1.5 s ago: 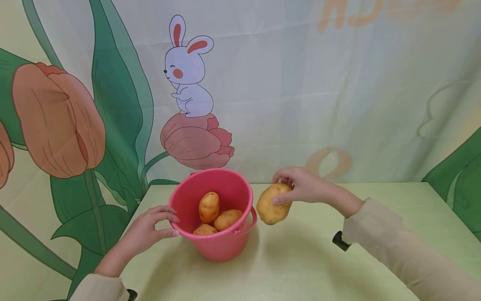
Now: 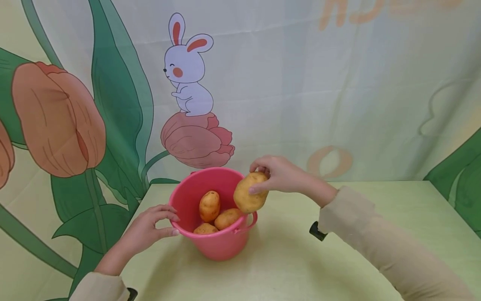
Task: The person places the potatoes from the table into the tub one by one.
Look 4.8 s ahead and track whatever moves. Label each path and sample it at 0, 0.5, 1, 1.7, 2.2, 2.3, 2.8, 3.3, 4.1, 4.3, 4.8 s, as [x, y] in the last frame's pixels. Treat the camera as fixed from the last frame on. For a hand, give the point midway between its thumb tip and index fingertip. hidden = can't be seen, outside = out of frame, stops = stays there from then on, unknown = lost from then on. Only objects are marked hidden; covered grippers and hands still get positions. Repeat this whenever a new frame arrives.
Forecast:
large yellow potato: [250, 193] [242, 192] [232, 196] [222, 204] [217, 208] [216, 208] [211, 207] [203, 209] [198, 215] [198, 216] [202, 224]
right hand: [250, 181] [242, 181] [232, 184] [222, 193] [217, 197] [217, 197] [212, 197] [205, 198] [200, 204] stops

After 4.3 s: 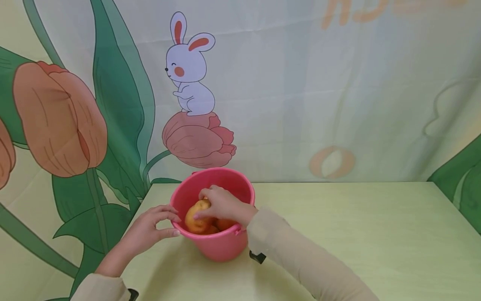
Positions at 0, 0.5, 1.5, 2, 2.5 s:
large yellow potato: [199, 217] [203, 224] [206, 230] stops
right hand: [201, 206] [200, 208] [204, 206] [213, 205] [218, 205]

